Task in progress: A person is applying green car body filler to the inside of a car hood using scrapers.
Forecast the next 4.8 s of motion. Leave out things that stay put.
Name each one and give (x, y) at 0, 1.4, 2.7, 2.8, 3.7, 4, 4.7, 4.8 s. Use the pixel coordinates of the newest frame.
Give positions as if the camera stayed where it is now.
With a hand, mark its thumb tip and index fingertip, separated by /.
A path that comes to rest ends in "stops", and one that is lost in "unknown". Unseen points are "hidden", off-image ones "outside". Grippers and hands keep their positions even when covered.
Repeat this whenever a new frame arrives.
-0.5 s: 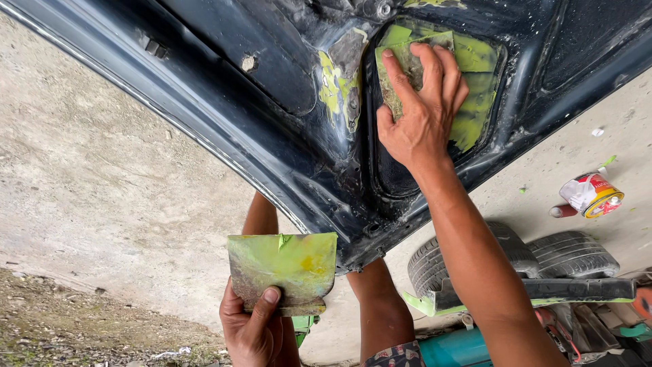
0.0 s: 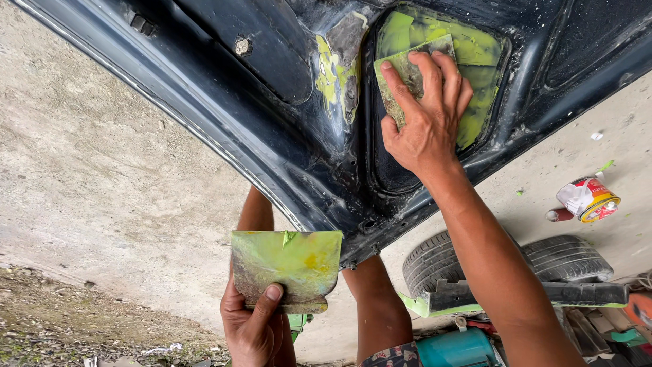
small filler-smeared scraper: (417, 82) (435, 57) (423, 58) (424, 56) (441, 62) (428, 53) (421, 102) (419, 119)
wide scraper with green and yellow filler: (285, 270) (280, 268) (277, 266) (279, 266) (285, 261) (282, 260) (298, 266) (298, 267)
left hand: (278, 292)/(256, 246) (274, 291)/(257, 249) (270, 288)/(254, 246) (271, 287)/(254, 244) (277, 284)/(254, 230) (275, 281)/(254, 233) (285, 287)/(275, 261) (286, 288)/(275, 262)
right hand: (398, 122)/(384, 73) (399, 89)/(419, 27) (389, 87)/(397, 28) (391, 90)/(393, 32) (403, 103)/(412, 42) (387, 84)/(402, 23) (393, 140)/(391, 94) (395, 153)/(389, 112)

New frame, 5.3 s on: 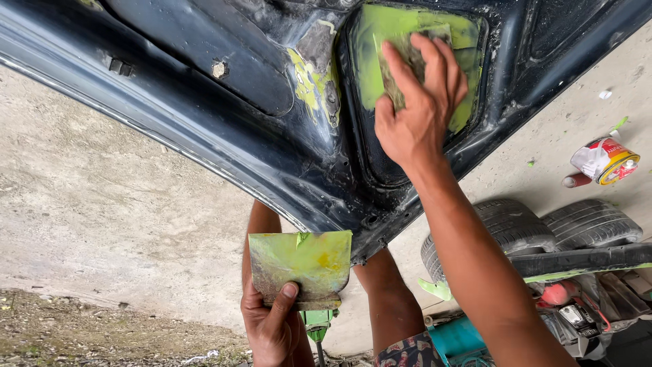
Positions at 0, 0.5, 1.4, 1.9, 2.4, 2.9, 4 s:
small filler-smeared scraper: (417, 67) (398, 55) (402, 51) (398, 51) (392, 86) (409, 143) (405, 114)
left hand: (293, 291)/(266, 245) (289, 290)/(272, 259) (292, 292)/(276, 261) (288, 290)/(265, 249) (297, 294)/(288, 268) stops
right hand: (389, 110)/(387, 55) (375, 100)/(364, 46) (373, 92)/(370, 31) (361, 85)/(368, 23) (370, 127)/(359, 75) (391, 170)/(379, 132) (384, 152)/(372, 109)

